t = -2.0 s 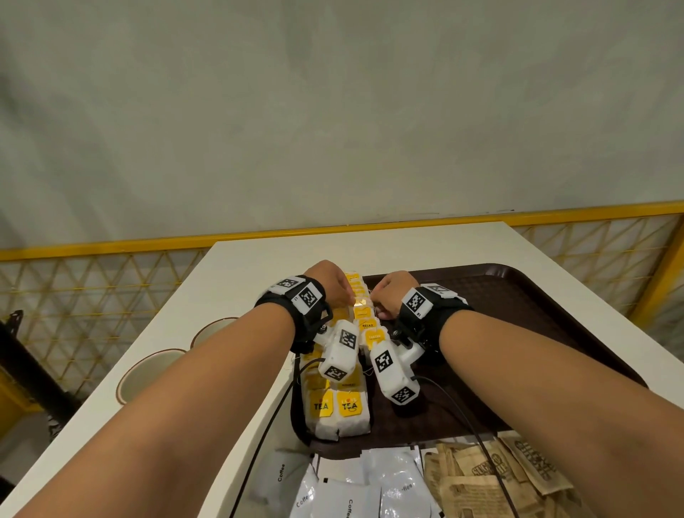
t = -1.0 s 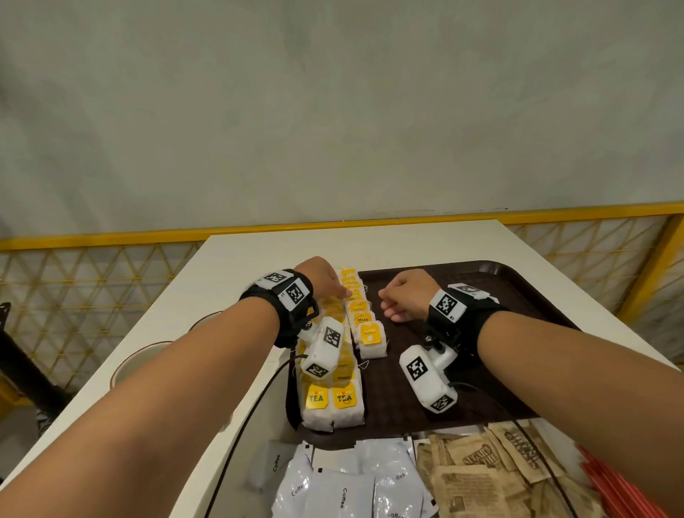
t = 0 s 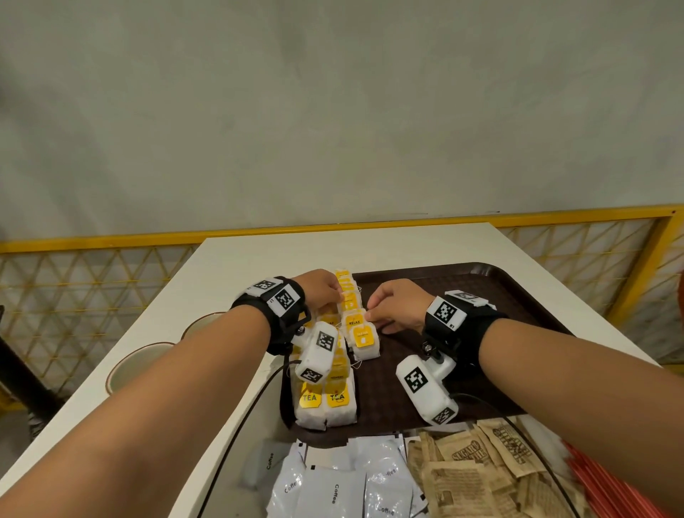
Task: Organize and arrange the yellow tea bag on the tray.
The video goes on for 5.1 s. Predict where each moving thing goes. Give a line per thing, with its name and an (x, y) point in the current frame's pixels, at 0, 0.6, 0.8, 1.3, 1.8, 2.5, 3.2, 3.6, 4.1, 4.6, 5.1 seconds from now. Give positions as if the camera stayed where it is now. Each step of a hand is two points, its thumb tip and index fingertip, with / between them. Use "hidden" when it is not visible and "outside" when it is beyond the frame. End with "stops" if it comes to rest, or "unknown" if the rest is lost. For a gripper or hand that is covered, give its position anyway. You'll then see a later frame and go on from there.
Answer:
left hand: (342, 295)/(340, 298) (350, 302)/(346, 307) (350, 303)/(348, 307) (345, 301)/(344, 303) (346, 305)/(347, 309) (346, 305)/(344, 310) (347, 311)/(344, 312) (350, 308)/(347, 311) (347, 315)/(351, 313) (354, 317)/(343, 320) (352, 318)/(347, 316)
right hand: (365, 317)/(369, 309) (365, 312)/(366, 304) (365, 313)/(367, 307) (356, 323)/(363, 315) (365, 319)/(367, 309) (360, 319)/(362, 312) (350, 324)/(350, 313) (360, 335)/(364, 323) (354, 340)/(360, 333) (360, 326)/(364, 323) (354, 326)/(369, 329)

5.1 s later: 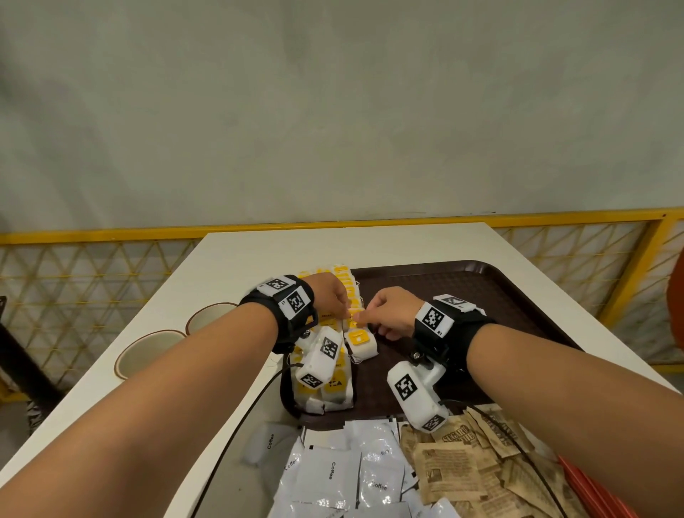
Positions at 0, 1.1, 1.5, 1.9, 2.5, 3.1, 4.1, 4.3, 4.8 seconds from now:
left hand: (350, 311)/(345, 309) (347, 315)/(337, 314) (348, 305)/(343, 303) (356, 302)/(346, 303) (335, 300)/(323, 300) (340, 299)/(333, 299) (339, 294)/(334, 295) (337, 293)/(330, 295) (332, 287)/(324, 292)
right hand: (352, 318)/(366, 321) (359, 347)/(371, 335) (358, 357)/(369, 338) (359, 350)/(366, 340) (372, 327)/(363, 323) (368, 329)/(365, 320) (360, 313)/(351, 303) (360, 314)/(350, 303) (366, 316)/(355, 307)

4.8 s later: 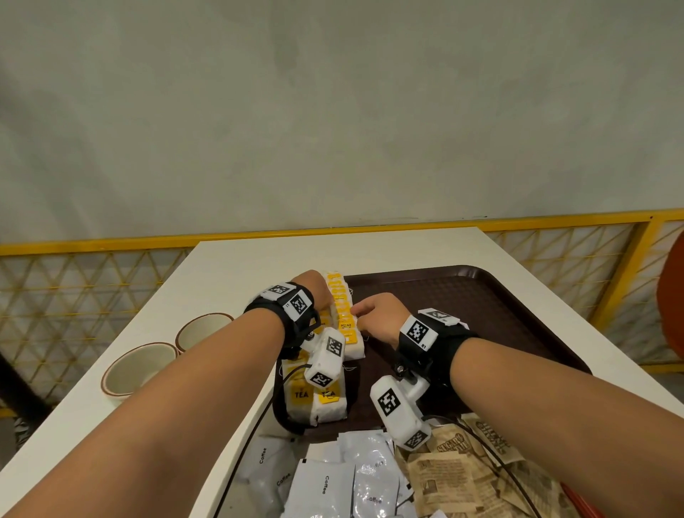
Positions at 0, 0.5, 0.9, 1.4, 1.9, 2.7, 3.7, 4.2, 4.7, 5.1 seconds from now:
tea bag with yellow tag: hidden hidden hidden outside outside (297, 368) (331, 417) (310, 389) (329, 410) (357, 452)
tea bag with yellow tag: hidden hidden outside outside (152, 480) (318, 413) (369, 413) (395, 396) (395, 409) (399, 414)
tea bag with yellow tag: hidden hidden (195, 418) (195, 418) (231, 420) (301, 424) (378, 445) (369, 445) (367, 453) (399, 444)
left hand: (325, 295)/(317, 300) (326, 277)/(318, 282) (190, 389)/(199, 389) outside (81, 517)/(74, 512) (289, 376)/(276, 375) (343, 417)/(343, 406) (298, 379)/(297, 398) (313, 406)/(309, 391) (346, 445)/(368, 432)
right hand: (359, 324)/(348, 315) (363, 332)/(361, 308) (235, 429)/(224, 417) outside (184, 470)/(175, 453) (306, 355)/(266, 384) (350, 409)/(345, 394) (383, 378)/(374, 370) (382, 383)/(371, 383) (382, 396)/(368, 370)

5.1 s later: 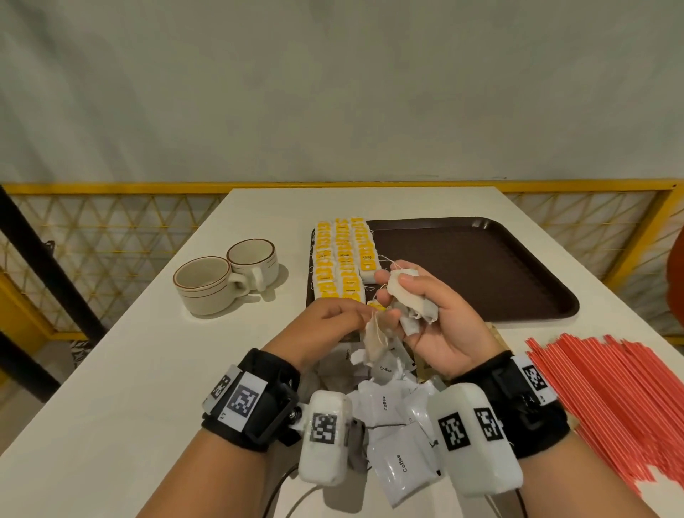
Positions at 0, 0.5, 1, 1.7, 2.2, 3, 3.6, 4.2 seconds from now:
tea bag with yellow tag: (376, 329) (379, 319) (368, 310) (367, 316) (372, 314) (365, 311) (361, 315) (357, 308)
tea bag with yellow tag: (411, 294) (416, 293) (406, 293) (386, 294) (385, 293) (399, 301) (398, 364) (398, 364)
tea bag with yellow tag: (409, 323) (416, 321) hidden hidden hidden hidden (388, 330) (372, 327)
left hand: (369, 320)/(385, 319) (378, 314)/(375, 318) (366, 310)/(362, 321) (361, 296)/(370, 306) (365, 291)/(377, 306) (358, 297)/(359, 305) (356, 302)/(354, 310) (352, 301)/(355, 304)
right hand: (400, 279)/(390, 264) (402, 277)/(393, 264) (375, 297)/(394, 294) (368, 291)/(365, 300) (373, 296)/(362, 291) (372, 298)/(391, 301) (393, 311)/(387, 290) (375, 328)/(372, 305)

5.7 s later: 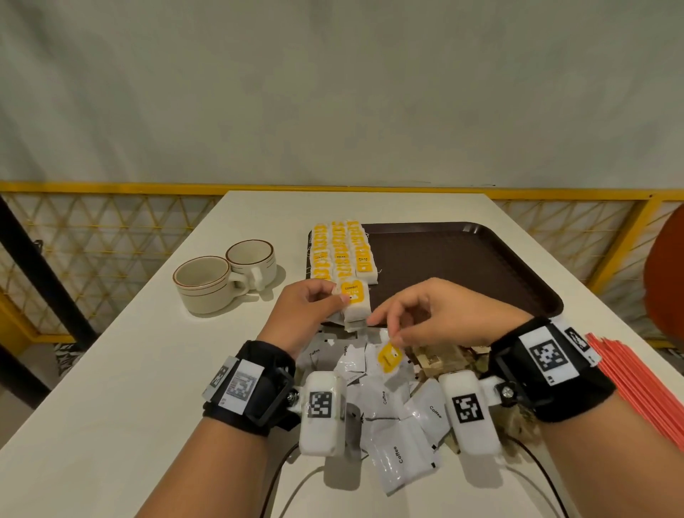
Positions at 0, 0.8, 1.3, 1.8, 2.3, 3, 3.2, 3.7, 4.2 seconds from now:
tea bag with yellow tag: (354, 297) (349, 291) (356, 294) (375, 270) (370, 269) (367, 277) (367, 277) (371, 273) (372, 280)
tea bag with yellow tag: (391, 361) (374, 304) (377, 308) (402, 287) (377, 295) (378, 305) stops
tea bag with yellow tag: (357, 313) (351, 311) hidden hidden hidden (370, 287) (370, 287) (372, 287) (374, 293)
left hand: (346, 296)/(349, 296) (342, 291)/(344, 292) (355, 301)/(363, 295) (374, 269)/(374, 266) (369, 270)/(369, 268) (364, 261)/(367, 261) (363, 264)/(370, 260) (361, 266)/(360, 269) (366, 267)/(362, 269)
right hand: (390, 343)/(391, 342) (376, 300)/(373, 284) (373, 303)/(374, 295) (402, 282)/(401, 273) (378, 287)/(376, 277) (382, 281)/(381, 278) (381, 276)/(379, 274) (378, 283)/(380, 273) (377, 290)/(377, 280)

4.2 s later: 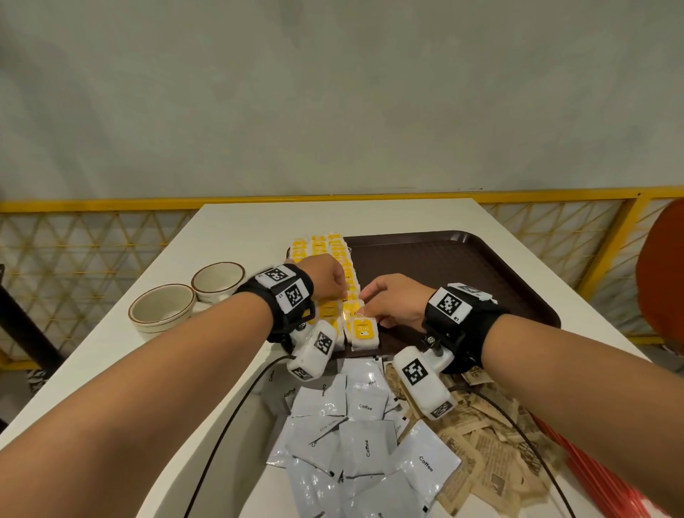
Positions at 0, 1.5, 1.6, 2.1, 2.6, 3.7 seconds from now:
left hand: (347, 289)/(344, 290) (350, 303)/(346, 302) (347, 294)/(348, 297) (301, 276)/(327, 283) (305, 263)/(316, 275) (337, 272)/(325, 275)
right hand: (359, 314)/(359, 303) (367, 343)/(371, 328) (366, 341)/(369, 329) (349, 332)/(352, 304) (355, 311)/(354, 285) (371, 299)/(353, 293)

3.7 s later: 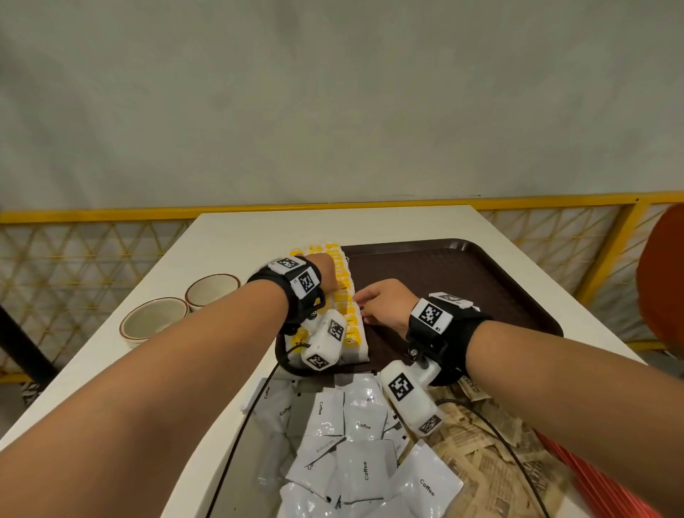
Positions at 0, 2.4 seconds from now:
left hand: (334, 282)/(322, 286) (297, 257)/(295, 269)
right hand: (369, 310)/(351, 304) (359, 276)/(355, 271)

